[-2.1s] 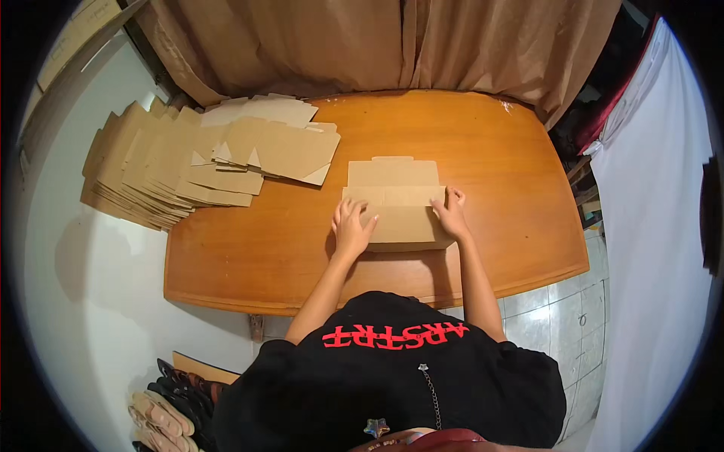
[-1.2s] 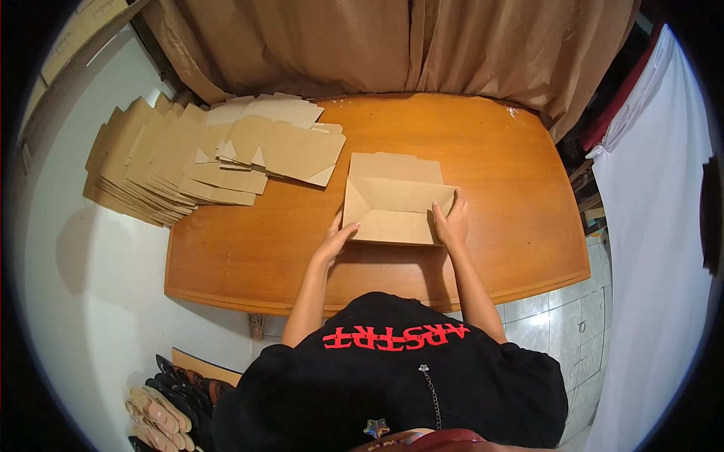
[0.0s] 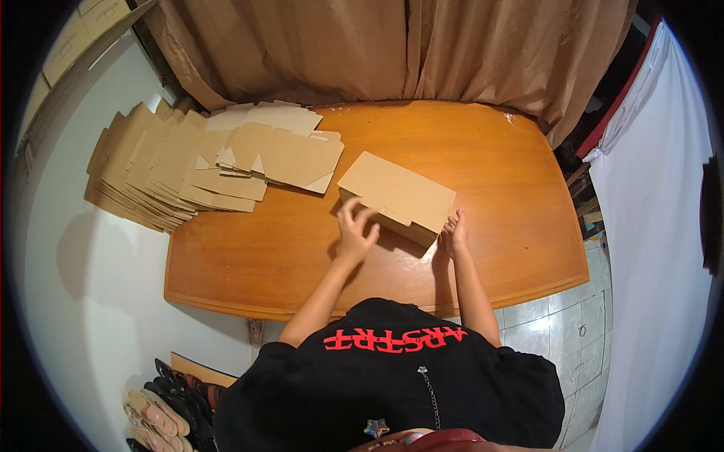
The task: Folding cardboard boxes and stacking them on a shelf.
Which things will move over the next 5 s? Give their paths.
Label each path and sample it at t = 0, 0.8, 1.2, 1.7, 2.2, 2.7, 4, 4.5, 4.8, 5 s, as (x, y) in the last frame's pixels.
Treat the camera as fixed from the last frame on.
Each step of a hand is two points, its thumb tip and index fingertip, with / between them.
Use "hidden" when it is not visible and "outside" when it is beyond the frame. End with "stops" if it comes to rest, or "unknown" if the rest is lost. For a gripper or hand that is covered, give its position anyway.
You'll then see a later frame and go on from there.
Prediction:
brown cardboard shoe box: (397, 197) (399, 200) (400, 203) (400, 204) (374, 218) (367, 217) hidden hidden hidden hidden
left hand: (376, 227)/(373, 211) (361, 202)/(343, 189) (364, 216)/(346, 202) (367, 219)/(351, 206) (333, 214)/(318, 202) (322, 215)/(309, 209) (108, 49)/(91, 35) (103, 48)/(87, 44) stops
right hand: (458, 211)/(454, 212) (421, 225)/(444, 199) (421, 232)/(431, 209) (421, 230)/(430, 211) (405, 267)/(424, 235) (395, 270)/(406, 230) unknown

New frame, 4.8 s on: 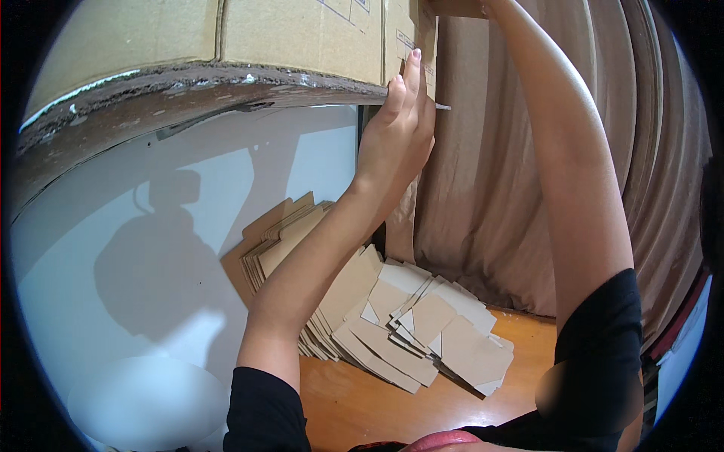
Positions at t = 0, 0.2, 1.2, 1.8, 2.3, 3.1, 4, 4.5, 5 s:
brown cardboard shoe box: (469, 353) (469, 353) (469, 353) (469, 353) (462, 348) (457, 347) (543, 333) (528, 385) (524, 403)
left hand: (418, 121)/(410, 91) (419, 122)/(410, 92) (425, 140)/(419, 105) (469, 321)/(451, 311) (473, 378)/(460, 384) (462, 370)/(454, 367) (511, 397)/(519, 389) (497, 402)/(501, 392) (477, 418)/(481, 405)
right hand: outside outside (493, 7)/(483, 34) (587, 247)/(584, 235) (538, 388)/(533, 374) (508, 390)/(503, 385) (541, 375)/(549, 359) (542, 408)/(547, 402) (560, 404)/(568, 395)

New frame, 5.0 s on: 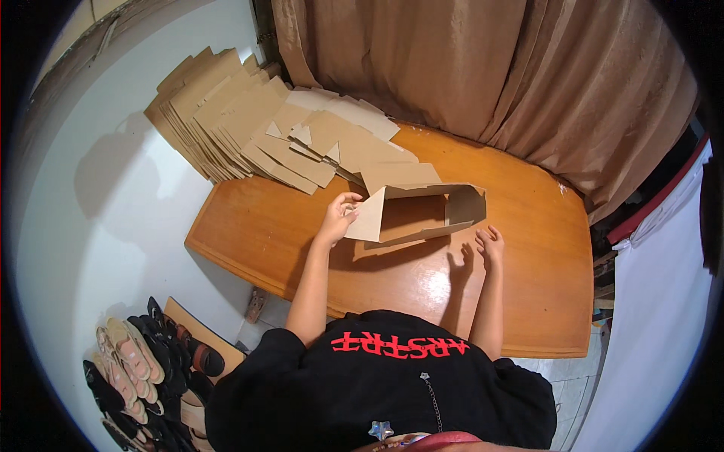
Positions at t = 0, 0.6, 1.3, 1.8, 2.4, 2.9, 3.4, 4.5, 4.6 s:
brown cardboard shoe box: (416, 209) (402, 214) (413, 233) (418, 241) stops
left hand: (359, 214)/(360, 199) (340, 221)/(333, 209) (376, 255)/(343, 220) (384, 258)/(355, 223) (387, 273)/(365, 219) (390, 270)/(373, 207) (408, 276)/(402, 228) (387, 247)/(381, 223) (380, 241)/(373, 218)
right hand: (476, 231)/(490, 227) (453, 212)/(461, 207) (487, 261)/(499, 257) (482, 277)/(501, 274) (474, 252)/(481, 230) (469, 268)/(470, 248) (506, 268)/(501, 268) (440, 258)/(473, 238) (440, 258)/(473, 238)

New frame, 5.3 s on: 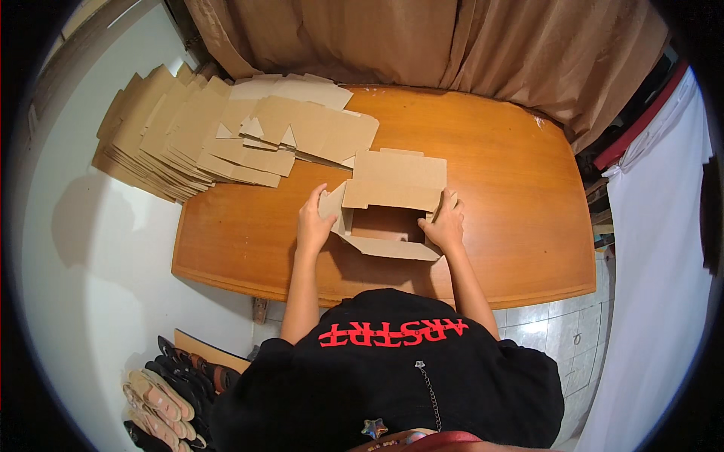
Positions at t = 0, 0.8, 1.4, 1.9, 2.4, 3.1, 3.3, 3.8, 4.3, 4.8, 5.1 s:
brown cardboard shoe box: (393, 207) (397, 208) (398, 208) (396, 204) (398, 205) (406, 192) (388, 169) (370, 206) (386, 207) stops
left hand: (338, 216)/(324, 187) (376, 238)/(370, 216) (364, 252)/(365, 213) (369, 209)/(351, 192) (369, 216)/(352, 194) (373, 214)/(350, 180) (391, 212)/(362, 177) (418, 252)/(428, 241) (362, 241)/(349, 222) (365, 225)/(341, 198) (363, 223)/(352, 208)
right hand: (424, 224)/(450, 190) (421, 218)/(441, 191) (440, 205)/(449, 196) (438, 207)/(450, 196) (427, 220)/(451, 199) (453, 207)/(474, 199) (450, 206)/(462, 197) (428, 209)/(435, 210) (443, 215)/(442, 211) (410, 232)/(430, 202) (411, 230)/(422, 214)

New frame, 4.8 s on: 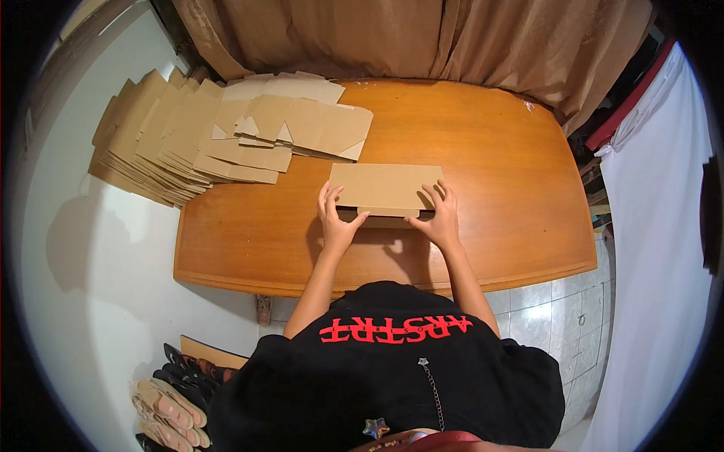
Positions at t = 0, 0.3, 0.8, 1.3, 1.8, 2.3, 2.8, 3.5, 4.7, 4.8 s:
brown cardboard shoe box: (386, 194) (388, 192) (388, 191) (373, 207) (370, 206) (291, 11) hidden hidden hidden hidden
left hand: (366, 214)/(341, 188) (364, 212)/(352, 198) (362, 214)/(352, 206) (327, 206)/(307, 197) (322, 202)/(302, 197) (217, 69)/(175, 47) unknown
right hand: (411, 218)/(429, 186) (412, 215)/(422, 199) (414, 222)/(419, 203) (406, 255)/(422, 214) (405, 262)/(419, 207) (340, 96)/(398, 25) unknown

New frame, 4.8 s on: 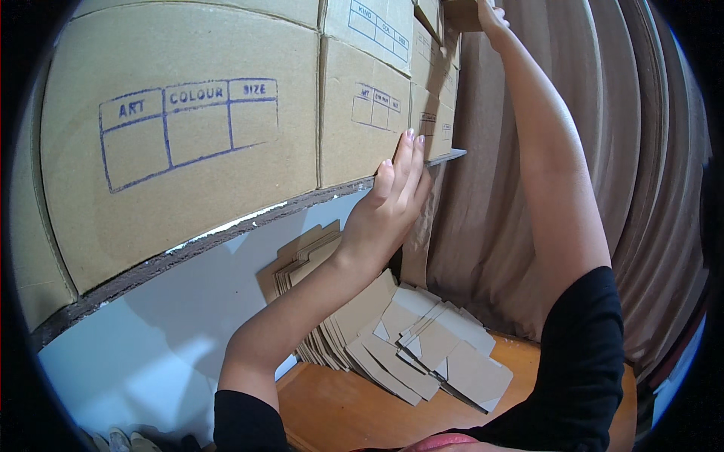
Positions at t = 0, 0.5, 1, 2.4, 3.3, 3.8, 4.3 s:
brown cardboard shoe box: (472, 374) (472, 374) (472, 374) (467, 376) (484, 359) (535, 400) (536, 432)
left hand: (404, 186)/(408, 164) (405, 185)/(411, 167) (402, 191)/(412, 163) (458, 398)/(452, 393) (472, 394)/(465, 392) (510, 398)/(507, 395) (522, 409)/(518, 407)
right hand: outside/(497, 9) (445, 2)/(457, 6) (454, 12)/(450, 20) (458, 402)/(470, 390) (526, 378)/(523, 379) (555, 430)/(574, 422) (569, 442)/(575, 437)

